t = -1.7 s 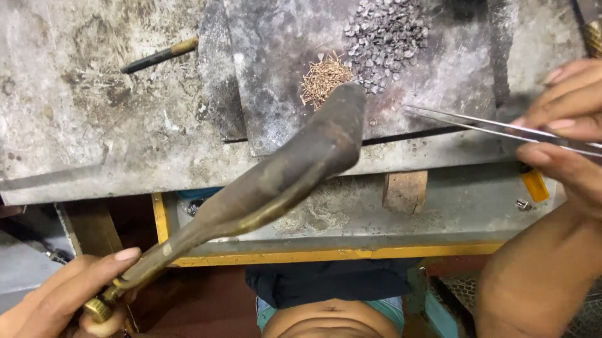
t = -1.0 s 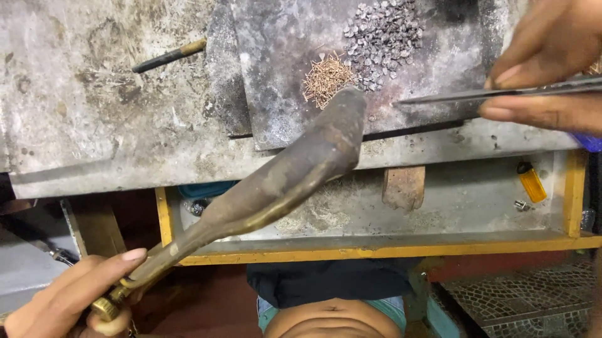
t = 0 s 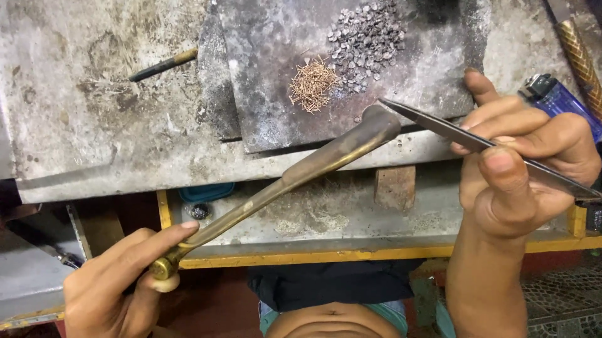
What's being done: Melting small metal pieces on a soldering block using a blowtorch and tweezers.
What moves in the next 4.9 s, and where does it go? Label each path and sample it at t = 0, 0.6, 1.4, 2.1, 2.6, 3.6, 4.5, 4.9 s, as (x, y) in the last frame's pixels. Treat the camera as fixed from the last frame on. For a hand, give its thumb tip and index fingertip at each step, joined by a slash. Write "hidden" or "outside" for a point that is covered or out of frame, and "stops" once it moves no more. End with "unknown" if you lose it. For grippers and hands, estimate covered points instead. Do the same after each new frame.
brass blowtorch: (277, 190) (252, 210) (276, 204) (275, 209) (275, 204) (277, 202) (263, 199) (258, 198)
steel tweezers: (489, 149) (479, 151) (482, 157) (478, 154) stops
left hand: (165, 270)/(187, 223) (129, 311)/(154, 250) (130, 270)/(182, 237) (127, 280)/(177, 241) (126, 271)/(181, 239) (136, 257)/(184, 237) (122, 287)/(156, 243) (121, 289)/(153, 240)
right hand: (494, 150)/(514, 152) (476, 156)/(501, 148) (468, 157)/(485, 152) stops

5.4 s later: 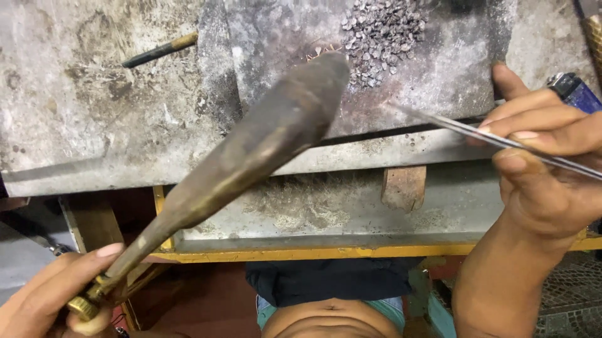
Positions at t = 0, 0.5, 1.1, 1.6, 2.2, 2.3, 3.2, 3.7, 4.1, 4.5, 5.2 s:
brass blowtorch: (221, 178) (193, 175) (208, 174) (226, 186) (278, 202) (274, 199) (280, 204) (233, 189) (217, 179) (220, 179) (222, 185)
steel tweezers: (503, 143) outside (494, 140) (494, 155) (498, 158) (495, 158) (494, 156) (490, 133) (470, 128) (470, 131) (519, 140)
small grey metal piece: hidden hidden (371, 87) (368, 112) (366, 119) stops
left hand: (97, 287)/(118, 240) (99, 302)/(110, 244) (104, 297)/(118, 244) (93, 294)/(123, 248) (145, 268)/(177, 240) (139, 258)/(175, 238) (130, 265)/(177, 241) (105, 287)/(124, 240) (98, 290)/(112, 240) (94, 283)/(115, 238) (93, 286)/(121, 242)
right hand: (503, 157)/(524, 142) (601, 14)/outside (468, 137)/(502, 138) (474, 157)/(505, 150) (477, 162)/(511, 149) (471, 163)/(504, 150) (476, 159)/(508, 145) (493, 136)/(522, 126) (453, 105)/(489, 119) (434, 129)/(478, 126) (545, 143)/(552, 161)

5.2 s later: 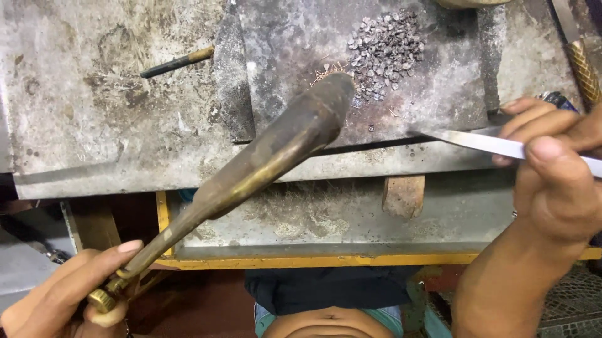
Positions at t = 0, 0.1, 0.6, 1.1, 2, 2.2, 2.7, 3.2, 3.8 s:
brass blowtorch: (230, 188) (231, 189) (231, 189) (231, 187) (254, 207) (266, 217) (275, 213) (282, 213) (283, 211)
steel tweezers: (513, 148) (509, 145) (504, 140) (508, 124) (512, 140) (494, 149) (497, 151) (494, 152) (491, 152)
left hand: (104, 284)/(133, 241) (108, 281)/(135, 240) (117, 289)/(141, 241) (117, 287)/(136, 241) (116, 288)/(148, 251) (119, 291)/(161, 259) (135, 282)/(175, 249) (138, 276)/(184, 248) (142, 272)/(184, 248)
right hand: (537, 152)/(543, 168) (526, 139)/(540, 152) (515, 131)/(537, 143) (527, 108)/(549, 128) (519, 148)/(506, 161) (493, 159)/(528, 144) (479, 157)/(502, 145) (483, 158)/(505, 149) (487, 158)/(512, 149)

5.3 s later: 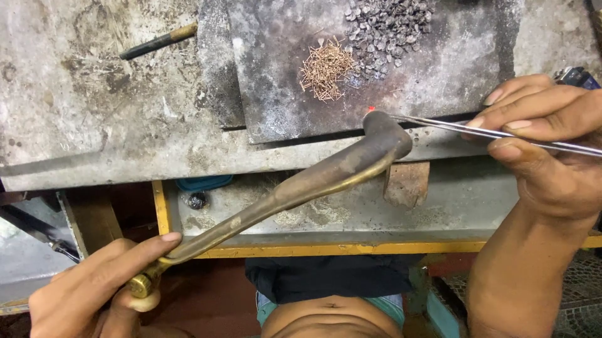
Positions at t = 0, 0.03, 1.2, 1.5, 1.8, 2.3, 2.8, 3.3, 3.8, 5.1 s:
brass blowtorch: (277, 198) (278, 198) (264, 193) (258, 190) (255, 189) (235, 186) (217, 181) (216, 180) (223, 180) (290, 194)
steel tweezers: (499, 134) (499, 135) (501, 137) (501, 138) (500, 136) (499, 137) outside (521, 113) (514, 115) (528, 126)
small grey metal piece: hidden hidden hidden hidden hidden hidden hidden hidden (384, 70) (387, 103)
left hand: (130, 263)/(175, 235) (128, 264)/(174, 236) (112, 292)/(153, 237) (105, 289)/(150, 239) (109, 286)/(149, 237) (105, 297)/(129, 240) (97, 294)/(121, 243) (102, 290)/(122, 238) (87, 281)/(119, 239) (154, 267)/(182, 229)
right hand: (494, 142)/(519, 132) (493, 143)/(519, 132) (493, 145)/(516, 133) (492, 143)/(519, 133) (493, 145)/(520, 134) (496, 147)/(524, 134) outside (500, 113)/(548, 105) (483, 116)/(526, 106) (525, 112)/(554, 119)

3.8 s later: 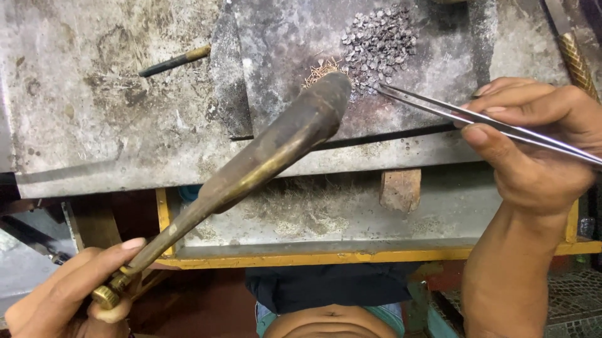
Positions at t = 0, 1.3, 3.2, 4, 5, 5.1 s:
brass blowtorch: (230, 186) (294, 196) (237, 186) (258, 191) (291, 206) (292, 207)
steel tweezers: (491, 124) (504, 135) (500, 74) (494, 150) (494, 154) (495, 155)
small grey metal piece: (376, 86) (380, 120) stops
left hand: (103, 278)/(135, 239) (172, 259)/(195, 228) (110, 288)/(143, 241) (145, 269)/(164, 239) (156, 265)/(193, 240) (151, 268)/(193, 241)
right hand: (465, 126)/(500, 117) (500, 122)/(526, 128) (523, 115)/(467, 89) (483, 148)/(506, 152) (488, 157)/(508, 152) (488, 158)/(507, 153)

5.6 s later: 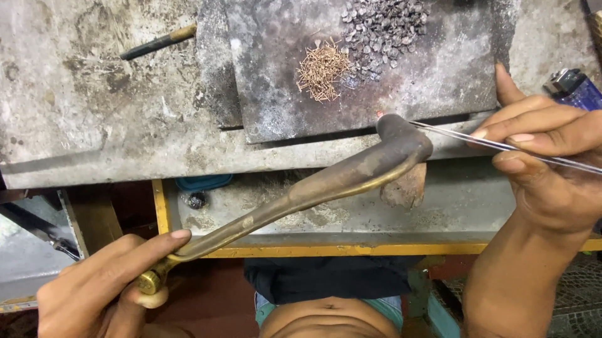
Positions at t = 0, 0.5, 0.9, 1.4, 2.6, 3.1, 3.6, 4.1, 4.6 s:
brass blowtorch: (290, 200) (287, 197) (289, 196) (288, 195) (279, 192) (273, 192) (262, 192) (252, 189) (223, 181)
steel tweezers: (508, 148) (506, 149) (506, 151) (508, 151) (507, 151) (504, 150) (505, 151) (502, 148) (575, 24)
left hand: (145, 263)/(176, 233) (143, 256)/(179, 229) (152, 252)/(182, 229) (153, 255)/(180, 229) (140, 256)/(176, 228) (131, 256)/(167, 230) (118, 267)/(161, 232) (114, 271)/(149, 231) (95, 294)/(117, 241)
right hand: (505, 155)/(526, 147) (502, 154)/(522, 146) (501, 155)/(522, 146) (501, 154)/(523, 146) (502, 156)/(523, 147) (503, 155)/(526, 148) (494, 157)/(523, 144) (496, 155)/(520, 144) outside/(598, 48)

